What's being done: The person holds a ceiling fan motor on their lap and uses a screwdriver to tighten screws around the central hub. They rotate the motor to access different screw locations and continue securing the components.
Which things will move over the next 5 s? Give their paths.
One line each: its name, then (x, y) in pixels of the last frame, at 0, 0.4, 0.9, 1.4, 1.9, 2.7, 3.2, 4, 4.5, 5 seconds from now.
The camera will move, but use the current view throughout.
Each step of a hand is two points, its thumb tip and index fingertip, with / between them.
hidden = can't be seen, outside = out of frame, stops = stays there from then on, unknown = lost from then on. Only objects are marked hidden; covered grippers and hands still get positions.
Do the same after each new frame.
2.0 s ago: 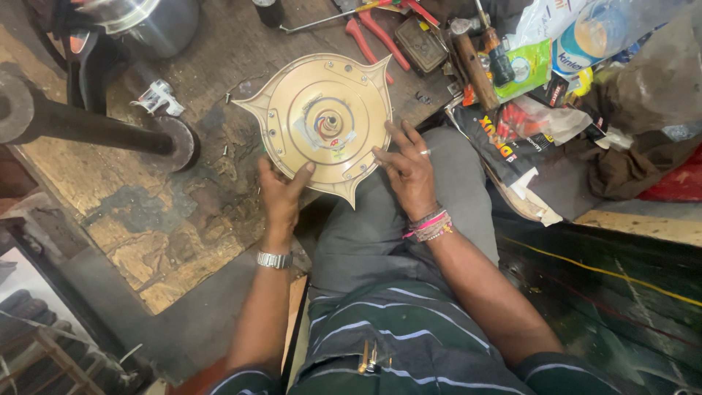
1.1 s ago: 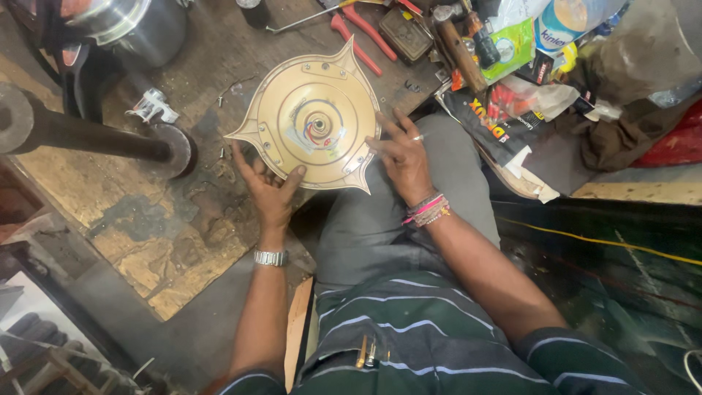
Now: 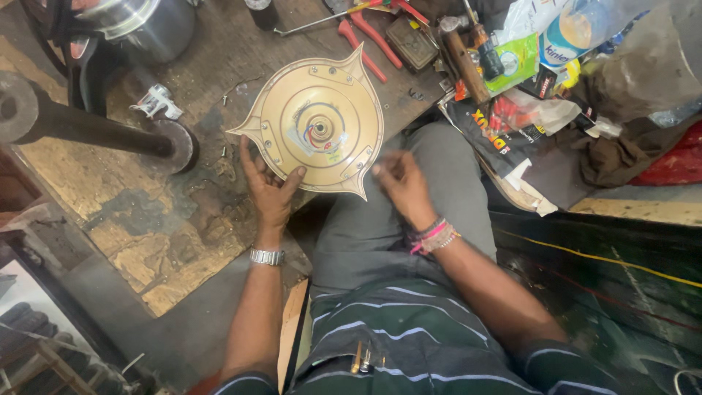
left hand: (303, 170)/(242, 137) (301, 171)/(241, 135) (303, 171)/(242, 137) (300, 170)/(237, 139) (298, 172)/(236, 139) (291, 169)/(229, 146) (344, 133)/(306, 75) (343, 122)/(317, 72) (346, 127)/(323, 74) (344, 125)/(323, 78)
right hand: (376, 168)/(383, 158) (365, 192)/(362, 186) (363, 194)/(354, 189) (356, 195)/(346, 188) (358, 178)/(358, 172) (368, 160)/(366, 154) (371, 159)/(368, 151) stops

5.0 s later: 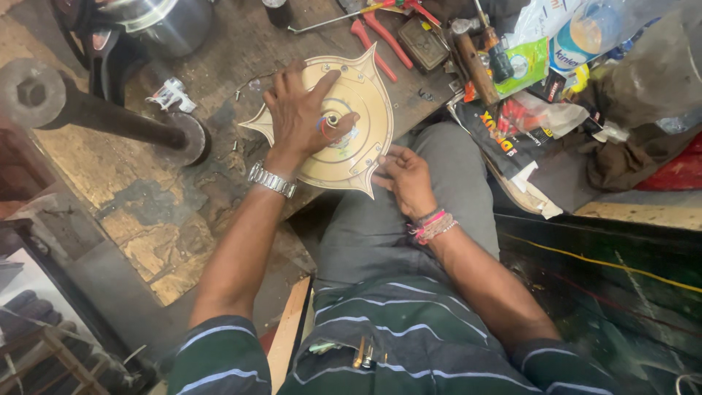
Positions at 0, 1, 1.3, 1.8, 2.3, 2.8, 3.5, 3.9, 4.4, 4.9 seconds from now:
left hand: (356, 121)/(336, 74) (353, 121)/(333, 81) (355, 122)/(335, 82) (356, 121)/(337, 82) (352, 125)/(335, 81) (353, 124)/(335, 83) (349, 121)/(330, 83) (351, 123)/(329, 79) (286, 83)/(273, 69) (305, 78)/(289, 70)
right hand: (382, 158)/(381, 150) (370, 174)/(368, 160) (372, 175)/(368, 163) (370, 177)/(366, 167) (369, 176)/(364, 170) (368, 176)/(365, 164) (367, 176)/(368, 158) (365, 177)/(375, 146) (368, 173)/(378, 143) (374, 167)/(379, 144)

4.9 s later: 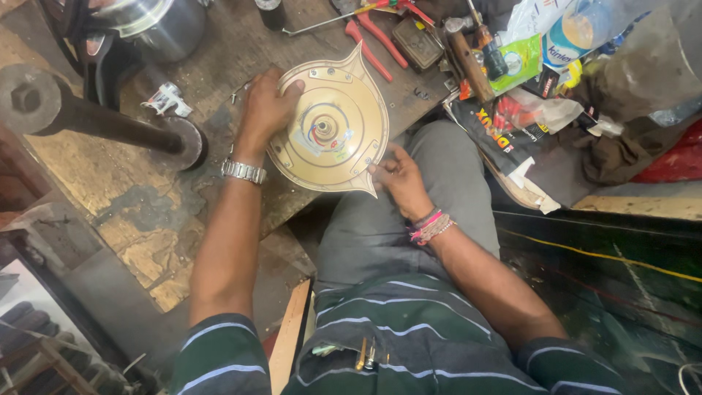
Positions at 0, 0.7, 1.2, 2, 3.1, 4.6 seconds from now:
left hand: (300, 83)/(284, 76) (287, 85)/(281, 76) (281, 73)/(279, 94) (341, 160)/(331, 104) (345, 137)/(335, 106) (347, 137)/(335, 106)
right hand: (372, 169)/(375, 147) (372, 165)/(376, 141) (372, 165)/(378, 140) (373, 166)/(375, 140) (371, 172)/(372, 156) (370, 74)/(370, 65)

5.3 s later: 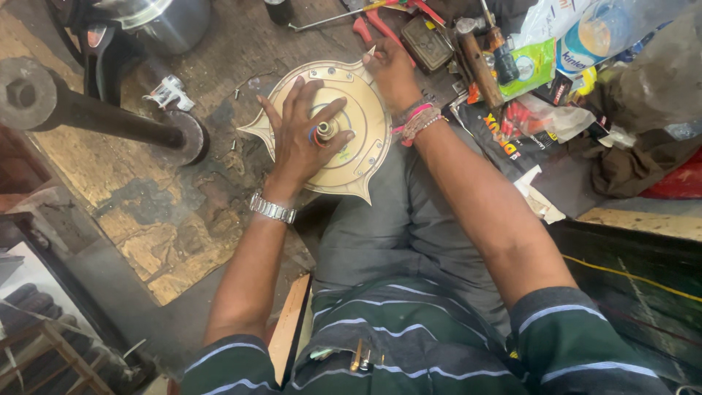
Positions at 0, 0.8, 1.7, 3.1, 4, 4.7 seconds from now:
left hand: (352, 137)/(345, 105) (353, 136)/(344, 104) (266, 137)/(267, 137) (263, 125)/(272, 138) (264, 133)/(273, 136) (265, 136)/(272, 142)
right hand: (364, 60)/(368, 48) (365, 52)/(361, 49) (367, 56)/(364, 50) (383, 98)/(383, 95) (411, 121)/(414, 98) (389, 117)/(384, 112)

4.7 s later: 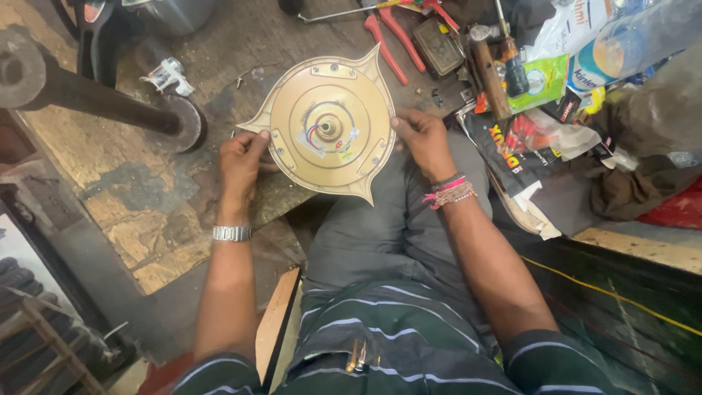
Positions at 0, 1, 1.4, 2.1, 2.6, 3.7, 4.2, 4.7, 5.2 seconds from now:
cream ceiling fan motor: (329, 126) (330, 125) (327, 127) (327, 124) (327, 125) (327, 124) (344, 113) (354, 102) (354, 105)
left hand: (265, 131)/(272, 137) (276, 164)/(271, 160) (279, 170)/(267, 167) (254, 138)/(245, 132) (261, 126)/(259, 127) (261, 122)/(263, 98) (278, 105)/(273, 85) (289, 96)/(270, 66) (289, 93)/(279, 69)
right hand: (393, 121)/(388, 115) (393, 118)/(394, 109) (390, 122)/(389, 113) (390, 120)/(390, 112) (391, 121)/(389, 109) (391, 121)/(389, 108) (406, 118)/(402, 110) (419, 117)/(420, 105) (418, 119)/(417, 105)

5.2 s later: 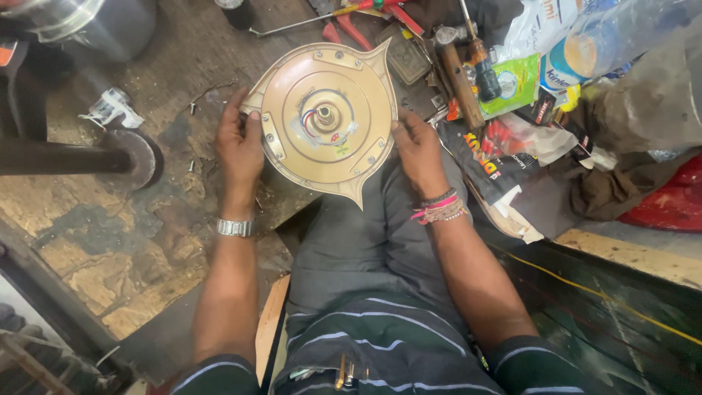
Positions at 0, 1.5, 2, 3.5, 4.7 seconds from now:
left hand: (257, 111)/(244, 87) (264, 124)/(235, 89) (357, 127)/(335, 84) (346, 129)/(335, 96) (348, 129)/(334, 92)
right hand: (392, 126)/(390, 112) (389, 141)/(388, 123) (386, 151)/(379, 142) (377, 164)/(370, 157) (351, 186)/(347, 178)

